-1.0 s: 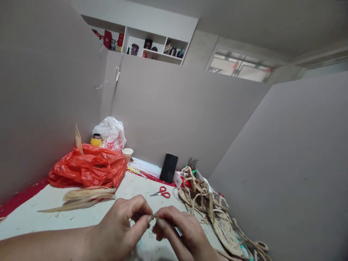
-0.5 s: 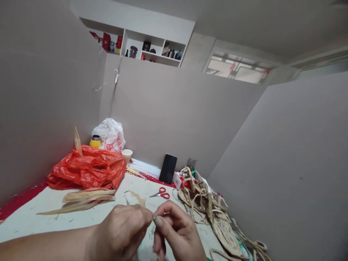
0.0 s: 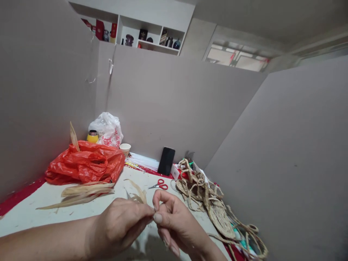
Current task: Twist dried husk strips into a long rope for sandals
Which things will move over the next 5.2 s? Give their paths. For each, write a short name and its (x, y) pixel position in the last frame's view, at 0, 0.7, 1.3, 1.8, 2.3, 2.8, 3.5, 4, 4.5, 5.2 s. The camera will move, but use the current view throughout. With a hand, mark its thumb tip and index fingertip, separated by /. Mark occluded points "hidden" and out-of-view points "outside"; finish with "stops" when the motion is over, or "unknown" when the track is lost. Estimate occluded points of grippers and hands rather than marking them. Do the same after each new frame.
bunch of dried husk strips: (139, 194) (153, 215) (151, 216) (150, 212) (136, 193) (134, 194) (151, 217) (151, 217) (148, 220) (146, 218)
left hand: (145, 222)/(156, 220) (152, 216)/(154, 220) (156, 208)/(149, 210) (153, 212)/(151, 216) (149, 217)/(155, 220) (151, 219)/(155, 219) (155, 205)/(151, 213) (154, 207)/(151, 214) (154, 210)/(151, 215) (152, 206)/(150, 210)
right hand: (154, 217)/(155, 211) (154, 210)/(156, 208) (158, 204)/(156, 204) (153, 210)/(152, 218) (152, 216)/(156, 225) (156, 219)/(159, 229) (157, 217)/(154, 222) (160, 220)/(155, 221) (157, 221)/(151, 219) (157, 219)/(157, 226)

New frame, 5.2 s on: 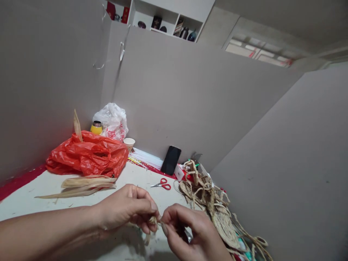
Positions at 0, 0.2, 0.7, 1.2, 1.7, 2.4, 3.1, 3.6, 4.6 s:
bunch of dried husk strips: (152, 223) (149, 231) (158, 216) (140, 239) (136, 238) (140, 238) (141, 232) (141, 230) (149, 214)
left hand: (161, 211)/(157, 215) (160, 219)/(159, 212) (156, 222)/(158, 213) (159, 216)/(159, 216) (164, 219)/(158, 219) (167, 223)/(160, 211) (161, 193)/(151, 196) (156, 185)/(147, 189) (153, 193)/(148, 198)
right hand: (164, 226)/(164, 233) (160, 225)/(165, 227) (164, 219)/(164, 219) (166, 217)/(166, 217) (164, 217)/(165, 218) (163, 213)/(164, 215) (159, 208)/(161, 210) (157, 207)/(160, 213) (153, 216)/(154, 203)

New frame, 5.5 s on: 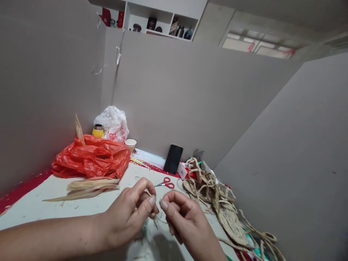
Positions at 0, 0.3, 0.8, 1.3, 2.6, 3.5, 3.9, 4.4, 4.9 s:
bunch of dried husk strips: (152, 216) (146, 225) (145, 224) (156, 214) (145, 233) (116, 237) (117, 244) (156, 202) (152, 192)
left hand: (155, 199)/(153, 201) (160, 208)/(160, 198) (163, 199)/(155, 203) (161, 194)/(152, 199) (163, 219)/(158, 200) (160, 199)/(158, 193) (162, 201)/(160, 208) (158, 200)/(155, 210) (152, 184)/(150, 197)
right hand: (160, 200)/(162, 212) (169, 198)/(170, 216) (164, 217)/(165, 230) (165, 226)/(167, 241) (162, 198)/(165, 205) (170, 188)/(168, 181) (162, 201)/(169, 178) (161, 202)/(164, 180) (162, 199)/(170, 176)

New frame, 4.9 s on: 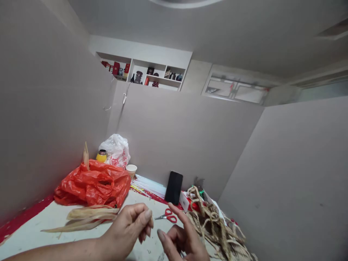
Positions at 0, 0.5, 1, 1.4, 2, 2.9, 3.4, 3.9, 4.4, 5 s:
bunch of dried husk strips: (152, 220) (134, 242) outside (128, 260) outside outside outside (123, 260) outside outside
left hand: (152, 210)/(150, 226) (163, 242)/(153, 234) (128, 239)/(122, 228) (149, 231)/(146, 218) (158, 241)/(153, 226) (154, 235)/(151, 219) (155, 231)/(149, 218) (153, 229)/(151, 224) (160, 234)/(155, 234) (161, 241)/outside
right hand: (161, 228)/(169, 205) (158, 236)/(158, 207) (160, 222)/(167, 243) (172, 215)/(176, 226) (158, 246)/(161, 253) (166, 237)/(167, 250) (176, 221)/(176, 233) (175, 214)/(170, 227) (167, 216)/(157, 237) (181, 208)/(169, 204)

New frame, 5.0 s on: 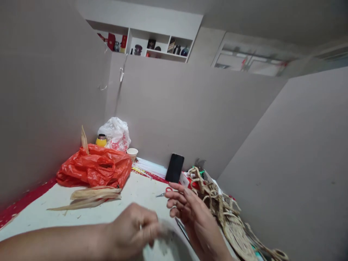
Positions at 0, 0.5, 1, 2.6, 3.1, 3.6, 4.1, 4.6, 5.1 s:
bunch of dried husk strips: (115, 244) (116, 244) (118, 234) (149, 203) (147, 205) (146, 205) (146, 200) (150, 205) (150, 203)
left hand: (162, 219)/(150, 238) (141, 214)/(139, 217) (146, 211)/(144, 209) (153, 177)/(152, 179) (153, 178)/(152, 181) (151, 186)/(151, 186) (151, 186)/(153, 186) (152, 187)/(152, 186) (153, 189)/(153, 188)
right hand: (184, 188)/(170, 185) (155, 209)/(154, 208) (154, 204)/(157, 209) unknown

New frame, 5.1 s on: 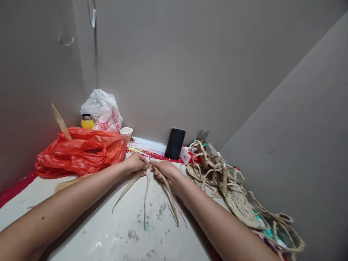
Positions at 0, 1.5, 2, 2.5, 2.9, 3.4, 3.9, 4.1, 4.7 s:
bunch of dried husk strips: (148, 185) (147, 191) (145, 188) (147, 185) (148, 184) (147, 186) (141, 178) (143, 179) (146, 189)
left hand: (150, 170)/(150, 169) (153, 163)/(149, 168) (152, 165)/(148, 166) (152, 162)/(148, 161) (149, 162)/(149, 162) (150, 162)/(150, 163) (150, 165)/(151, 167) (150, 166)/(150, 168) (153, 171)/(152, 154)
right hand: (151, 161)/(151, 169) (151, 168)/(150, 171) (150, 161)/(152, 167) (148, 159)/(148, 164) (148, 160)/(148, 164) (147, 163)/(146, 164) (147, 161)/(149, 167) (147, 162)/(146, 163) (147, 162)/(145, 163)

